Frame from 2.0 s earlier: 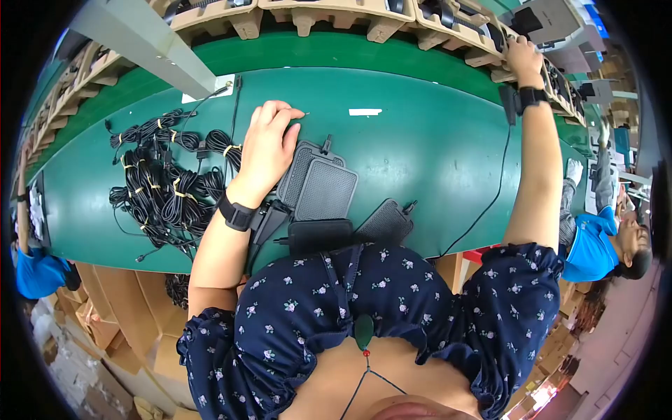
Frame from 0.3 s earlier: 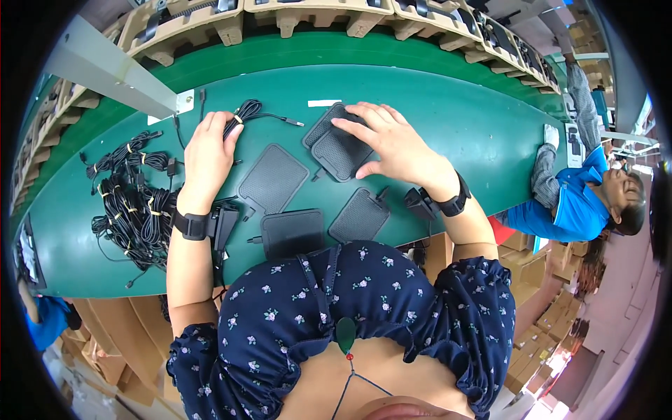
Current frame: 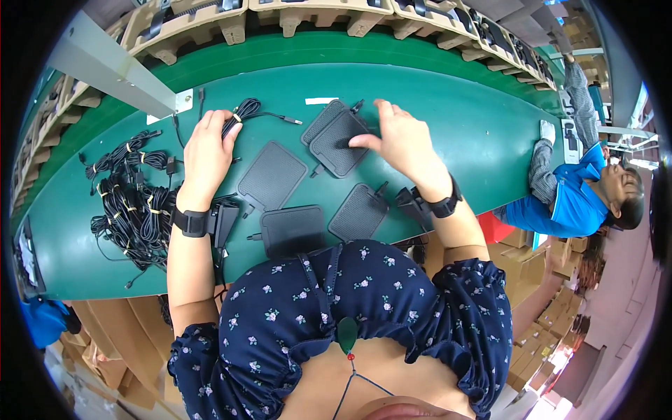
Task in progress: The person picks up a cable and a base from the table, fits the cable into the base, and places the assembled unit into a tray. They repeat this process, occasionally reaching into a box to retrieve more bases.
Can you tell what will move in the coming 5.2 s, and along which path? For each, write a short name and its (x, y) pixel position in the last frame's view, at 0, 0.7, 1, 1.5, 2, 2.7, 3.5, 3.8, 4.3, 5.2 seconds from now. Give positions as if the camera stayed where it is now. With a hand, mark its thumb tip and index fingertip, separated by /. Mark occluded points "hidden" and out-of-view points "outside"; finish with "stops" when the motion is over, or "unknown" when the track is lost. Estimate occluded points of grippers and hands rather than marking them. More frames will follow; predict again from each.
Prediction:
black rectangular base: (340, 145) (470, 32) (473, 25) (460, 8) (459, 10) (459, 10) hidden hidden hidden hidden
coiled black cable: (239, 115) (237, 117) (233, 120) (243, 121) (238, 104) (287, 167) (461, 12) (467, 11) (470, 20) (462, 12)
left hand: (240, 125)/(231, 118) (236, 127)/(228, 118) (233, 128)/(223, 121) (244, 131)/(236, 122) (226, 120)/(197, 100) (293, 142)/(307, 159) (263, 135)/(266, 118) (263, 140)/(265, 119) (264, 141)/(266, 124) (266, 148)/(271, 135)
right hand: (357, 148)/(378, 103) (493, 21)/(491, 12) outside (462, 13)/(468, 6) (255, 112)/(247, 86) (298, 170)/(267, 135) (470, 3)/(475, 8) outside/(482, 6) (473, 10)/(482, 23) (462, 8)/(472, 15)

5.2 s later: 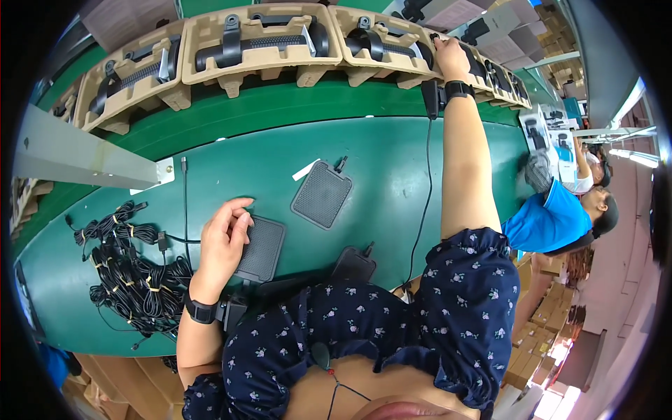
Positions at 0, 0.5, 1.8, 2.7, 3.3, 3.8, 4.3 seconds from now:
black rectangular base: (321, 194) (321, 194) (387, 82) (435, 56) hidden hidden hidden
coiled black cable: (140, 232) (140, 232) (140, 232) (140, 232) (145, 230) (136, 235) (162, 204)
left hand: (248, 217)/(251, 203) (248, 220)/(252, 207) (249, 215)/(235, 196) (236, 206)/(238, 194) (253, 194)/(253, 174) (253, 193)/(251, 166) (268, 218)/(259, 177)
right hand: (437, 38)/(446, 44) (440, 46)/(448, 45) (397, 79)/(407, 68) (377, 43)/(387, 38) (148, 227)/(157, 204) (140, 229)/(146, 217) (186, 165)/(188, 178)

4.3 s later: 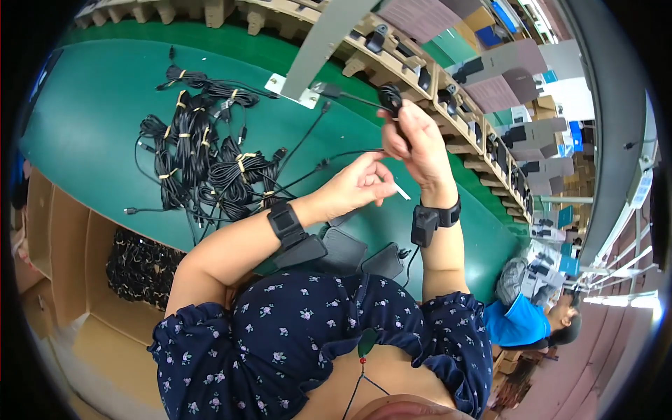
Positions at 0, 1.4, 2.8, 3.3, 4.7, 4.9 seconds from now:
black rectangular base: (339, 217) (339, 217) (345, 202) (388, 176) (487, 137) (498, 144)
coiled black cable: (394, 108) (494, 141) hidden hidden hidden hidden
coiled black cable: hidden hidden (268, 171) (268, 171) (335, 153) (345, 151)
left hand: (389, 183)/(390, 155) (342, 179)/(353, 170) (349, 159)/(359, 158) (365, 179)/(361, 160) (328, 160)/(336, 145) (340, 157)/(350, 139)
right hand: (402, 106)/(377, 114) (492, 137)/(499, 142) (344, 216)/(346, 176) (401, 178)/(404, 166) (485, 137)/(491, 134) (393, 138)/(394, 108)

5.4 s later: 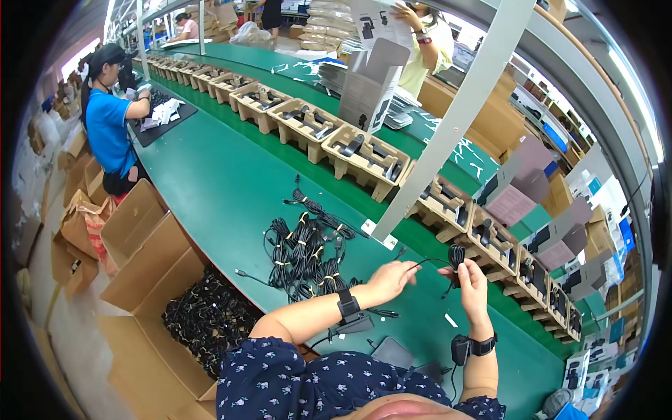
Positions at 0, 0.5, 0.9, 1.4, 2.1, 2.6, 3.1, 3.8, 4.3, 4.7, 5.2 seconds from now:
black rectangular base: (428, 373) (428, 373) (428, 373) (428, 373) (428, 373) (428, 373) (428, 373) (422, 367) (428, 331) (433, 332) (495, 300)
coiled black cable: (457, 264) (408, 306) (424, 296) (534, 263) (525, 263) (524, 257) (521, 275) hidden hidden hidden hidden
coiled black cable: hidden hidden hidden hidden hidden hidden hidden (338, 281) (338, 281) (345, 284) (354, 287)
left hand: (413, 273)/(419, 265) (423, 290)/(421, 303) (413, 292)/(413, 291) (400, 304)/(404, 299) (401, 310)/(406, 307) (400, 306)/(404, 303) (403, 307)/(407, 306) (397, 304)/(402, 303) (399, 305)/(403, 303) (381, 284)/(382, 274) (364, 290)/(361, 280)
right hand: (457, 266)/(449, 260) (410, 309)/(410, 283) (436, 308)/(440, 288) (536, 269)/(537, 267) (526, 261)/(530, 265) (525, 263)/(528, 262) (527, 281)/(533, 273) (419, 398)/(427, 352) (419, 350)/(437, 325) (420, 352)/(431, 330) (509, 301)/(513, 294)

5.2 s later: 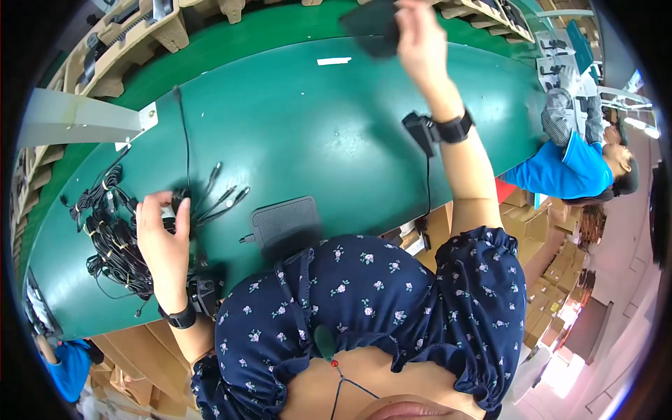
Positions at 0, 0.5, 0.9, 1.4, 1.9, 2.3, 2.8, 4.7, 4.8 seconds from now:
black rectangular base: (375, 28) outside outside stops
coiled black cable: (176, 207) (214, 156) (225, 139) (220, 123) (223, 123) (242, 138) (256, 56) outside outside
coiled black cable: hidden hidden hidden (100, 195) (100, 195) (100, 195) (100, 195) (138, 182) (139, 183)
left hand: (184, 201)/(169, 199) (222, 159)/(206, 135) (228, 156)/(219, 136) (217, 145)/(200, 116) (226, 148)/(198, 99) (229, 162)/(210, 130) (137, 165)/(131, 153) (148, 188)/(131, 176) (149, 189)/(132, 176)
right hand: (402, 17)/(401, 5) outside outside (256, 113)/(236, 104) (247, 91)/(204, 79) (240, 155)/(202, 114) (255, 69)/(243, 41) outside outside

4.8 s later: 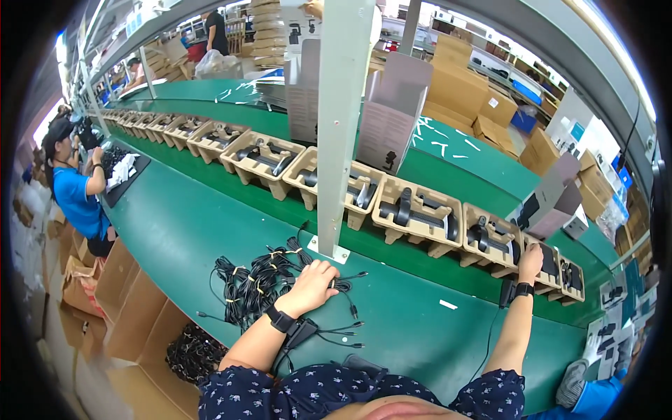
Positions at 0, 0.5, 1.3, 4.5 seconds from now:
coiled black cable: (335, 283) (354, 295) stops
left hand: (337, 293)/(338, 277) (346, 319)/(361, 296) (416, 357)/(436, 348) (524, 405)/(535, 400)
right hand: (530, 245)/(530, 248) (487, 356)/(498, 351) (471, 373)/(476, 371) outside

